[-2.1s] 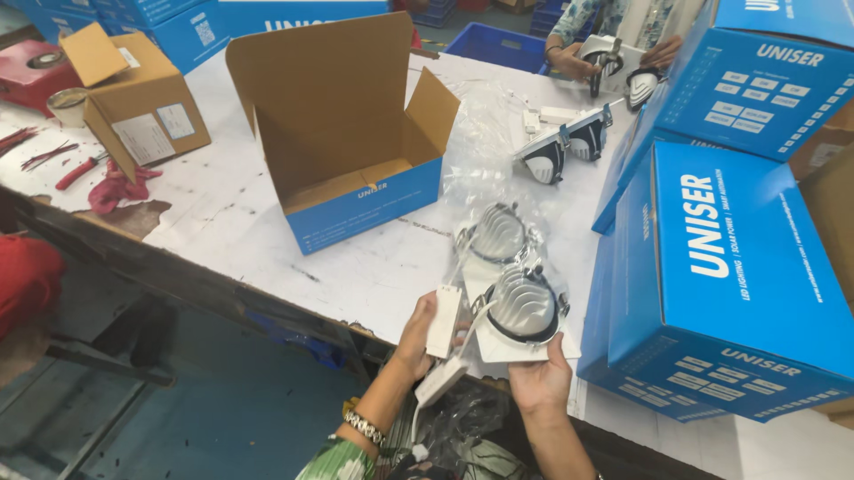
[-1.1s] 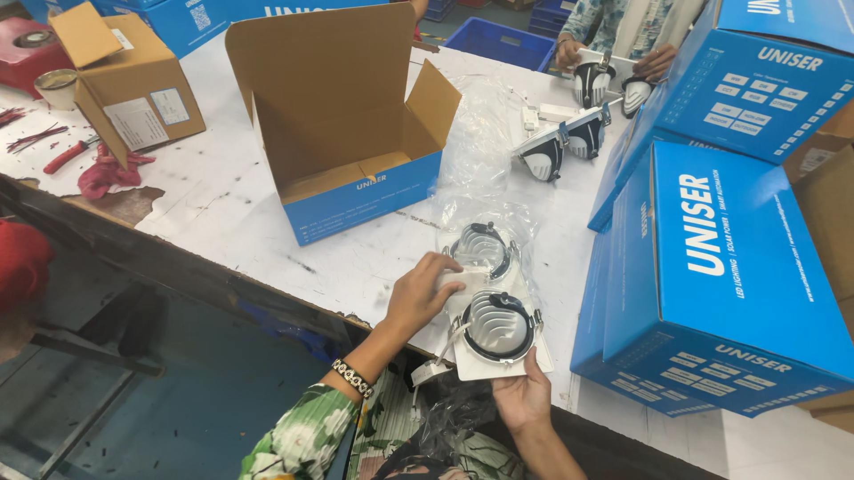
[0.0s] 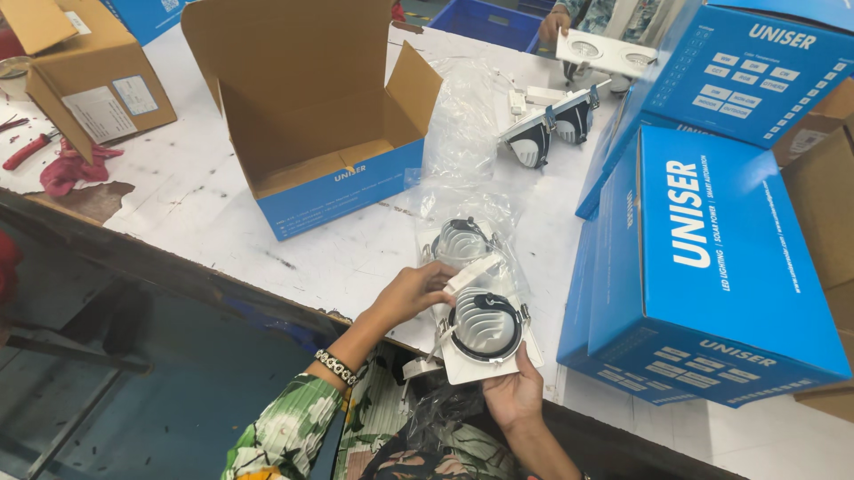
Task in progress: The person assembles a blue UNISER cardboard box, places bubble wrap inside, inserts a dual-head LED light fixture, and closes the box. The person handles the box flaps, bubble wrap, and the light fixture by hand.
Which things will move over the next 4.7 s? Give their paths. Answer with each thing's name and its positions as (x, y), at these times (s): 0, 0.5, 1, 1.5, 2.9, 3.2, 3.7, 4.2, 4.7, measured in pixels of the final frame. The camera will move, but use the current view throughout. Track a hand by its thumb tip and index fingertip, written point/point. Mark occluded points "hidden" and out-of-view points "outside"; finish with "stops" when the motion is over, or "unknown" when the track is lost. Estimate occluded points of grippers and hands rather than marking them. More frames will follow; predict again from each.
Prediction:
white dual-head LED light fixture: (475, 296) (479, 298) (478, 298) (478, 303) (467, 291) (472, 281) (472, 273) (431, 275) (428, 277)
clear plastic bag: (464, 237) (468, 239) (464, 235) (464, 247) (446, 262) (445, 262) (443, 272) (420, 270) (426, 275)
left hand: (452, 301)/(454, 276) (453, 300)/(447, 278) (451, 296)/(447, 280) (429, 282)/(419, 272) (425, 319)/(425, 301) (397, 332)/(388, 319) (427, 367)/(437, 362) (382, 336)/(372, 321) (434, 318)/(406, 269)
right hand: (524, 345)/(508, 329) (527, 347)/(512, 331) (525, 348)/(511, 335) (527, 353)/(514, 339) (525, 344)/(512, 331) (528, 335)/(512, 319) (525, 323)/(507, 308) (471, 321)/(454, 312) (443, 400)/(445, 360)

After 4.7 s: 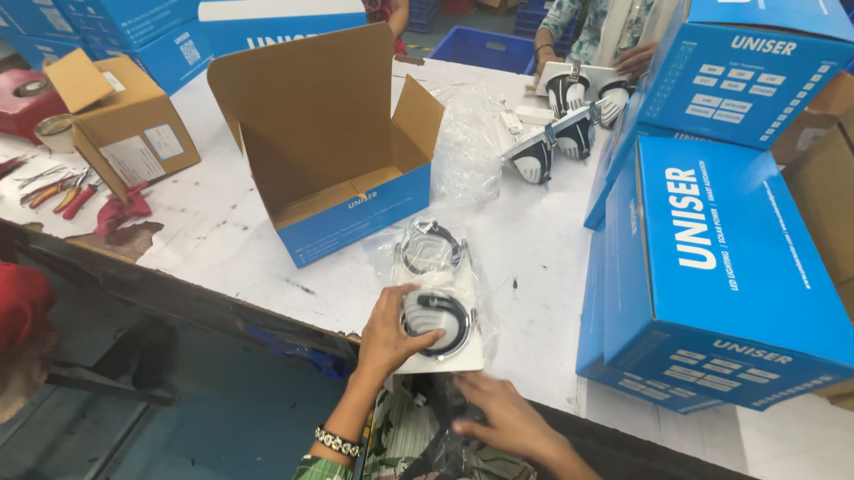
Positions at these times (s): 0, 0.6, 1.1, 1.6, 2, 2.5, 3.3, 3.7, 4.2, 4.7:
left hand: (443, 332)/(413, 285) (448, 311)/(420, 278) (359, 363)/(348, 354) (360, 368)/(363, 365) (301, 359)/(277, 340) (471, 258)/(459, 237) (427, 285)/(421, 257) (407, 297)/(413, 272) (391, 314)/(404, 282) (366, 306)/(386, 286)
right hand: (456, 415)/(457, 375) (480, 362)/(488, 374) (503, 392)/(501, 405) (424, 312)/(430, 285) (419, 294)/(426, 285) (451, 266)/(445, 262) (460, 278)/(455, 276) (463, 267)/(459, 266) (452, 251)/(453, 259) (461, 254)/(453, 258)

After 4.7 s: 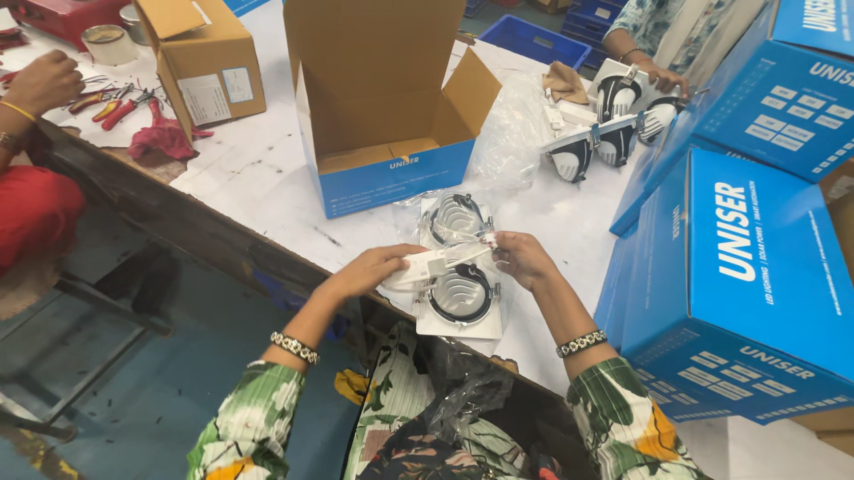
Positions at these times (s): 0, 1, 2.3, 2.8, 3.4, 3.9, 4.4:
left hand: (405, 266)/(425, 251) (446, 285)/(440, 249) (476, 242)/(469, 213) (471, 246)/(464, 236) (426, 278)/(420, 271) (428, 327)/(425, 323) (432, 352)/(409, 335)
right hand: (497, 236)/(488, 239) (478, 240)/(480, 243) (491, 226)/(493, 223) (474, 235)/(477, 235) (485, 294)/(487, 289) (508, 322)/(515, 318) (541, 329)/(546, 321)

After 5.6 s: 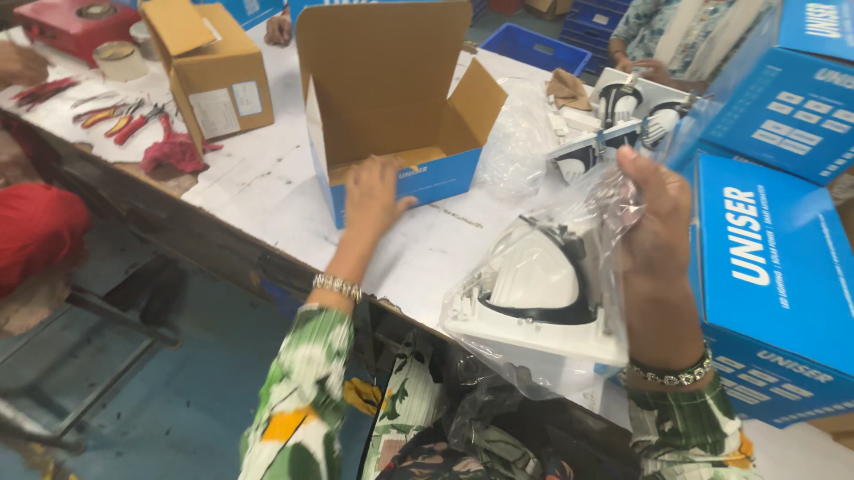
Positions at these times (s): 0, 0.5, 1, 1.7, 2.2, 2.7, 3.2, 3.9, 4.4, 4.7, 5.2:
blue UNISER cardboard box: (396, 147) (466, 264) (491, 262) (506, 249) (510, 255) (510, 245) (502, 241) (487, 243) (495, 260) (486, 275) (500, 267)
white dual-head LED light fixture: (536, 293) (477, 166) (514, 200) (484, 272) (498, 259) (498, 259) (498, 259) (498, 259) hidden hidden hidden
clear plastic bag: (550, 287) (485, 159) (520, 201) (488, 271) (505, 249) (505, 249) (505, 249) (505, 249) hidden hidden hidden
left hand: (411, 203)/(395, 165) (424, 288)/(415, 282) (455, 324)/(453, 311) (457, 330)/(458, 318) (398, 275)/(409, 261) (464, 247)/(461, 202) (457, 235)/(458, 180) (421, 212)/(399, 186) (414, 211)/(415, 206) (404, 202)/(415, 198) (472, 323)/(486, 258)
right hand: (631, 154)/(626, 179) (632, 19)/(623, 58) (628, 148)/(598, 166) (439, 269)/(448, 272) (606, 263)/(665, 263) (607, 279)/(617, 267) (567, 286)/(564, 279) (547, 242)/(577, 203) (579, 234)/(565, 231) (582, 273)/(569, 254) (574, 287)/(575, 260)

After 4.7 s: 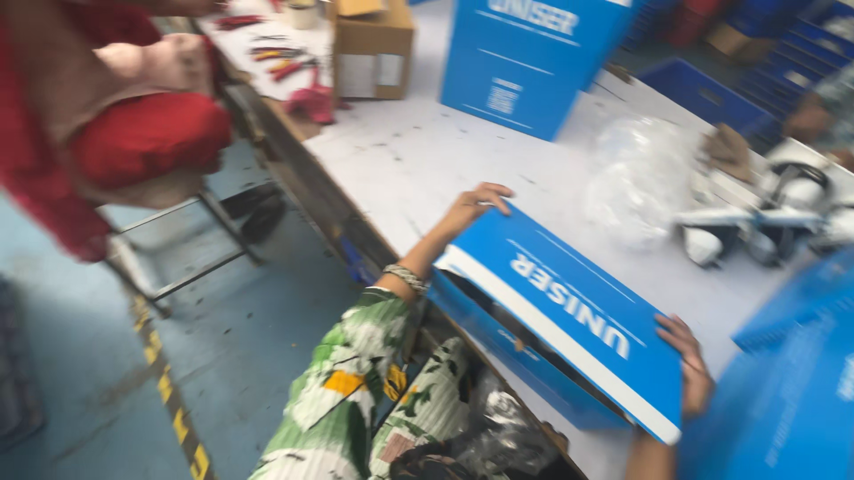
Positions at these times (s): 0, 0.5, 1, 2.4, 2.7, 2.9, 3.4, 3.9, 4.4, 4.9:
blue UNISER cardboard box: (554, 320) (574, 319) (565, 317) (549, 323) (552, 317) (549, 317) (559, 318) (553, 310) (545, 308) (559, 309)
left hand: (493, 213)/(506, 213) (522, 370)/(561, 306) (506, 382)/(552, 322) (525, 336)/(551, 301) (504, 340)/(538, 305) (479, 325)/(512, 287) (472, 319)/(500, 289) (476, 331)/(503, 290) (443, 261)/(446, 213) (438, 254)/(463, 226)
right hand: (669, 362)/(659, 334) (650, 369)/(663, 340) (560, 421)/(590, 338) (568, 366)/(586, 322) (555, 376)/(581, 328) (553, 381)/(578, 335) (599, 414)/(621, 378) (584, 418)/(630, 411) (582, 417)/(624, 413) (592, 412)/(628, 410)

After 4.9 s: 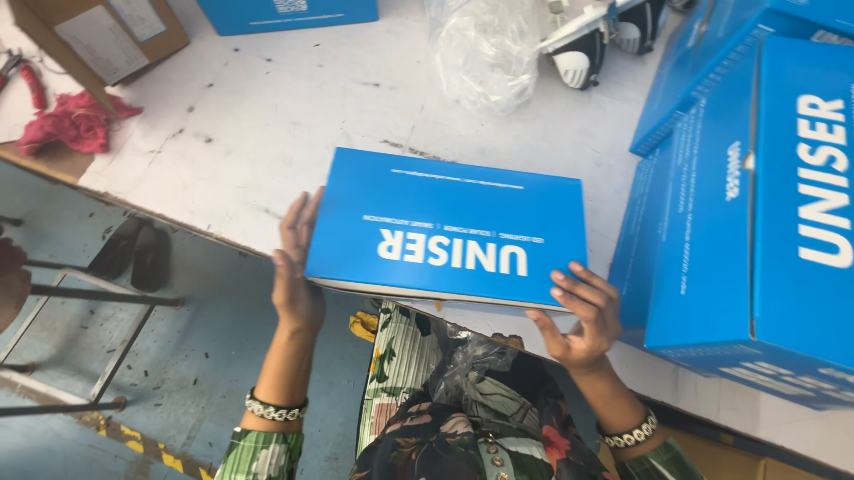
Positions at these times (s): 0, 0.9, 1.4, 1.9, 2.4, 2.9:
blue UNISER cardboard box: (450, 232) (455, 233) (453, 230) (478, 269) (490, 266) (420, 302)
left hand: (281, 252)/(306, 194) (342, 267)/(326, 219) (334, 249)/(319, 210) (355, 148)/(372, 156) (362, 181)/(392, 185) (287, 248)/(315, 221)
right hand: (527, 308)/(557, 291) (538, 319)/(554, 303) (536, 302)/(555, 293) (497, 431)/(519, 407) (519, 359)/(572, 306) (477, 380)/(520, 308)

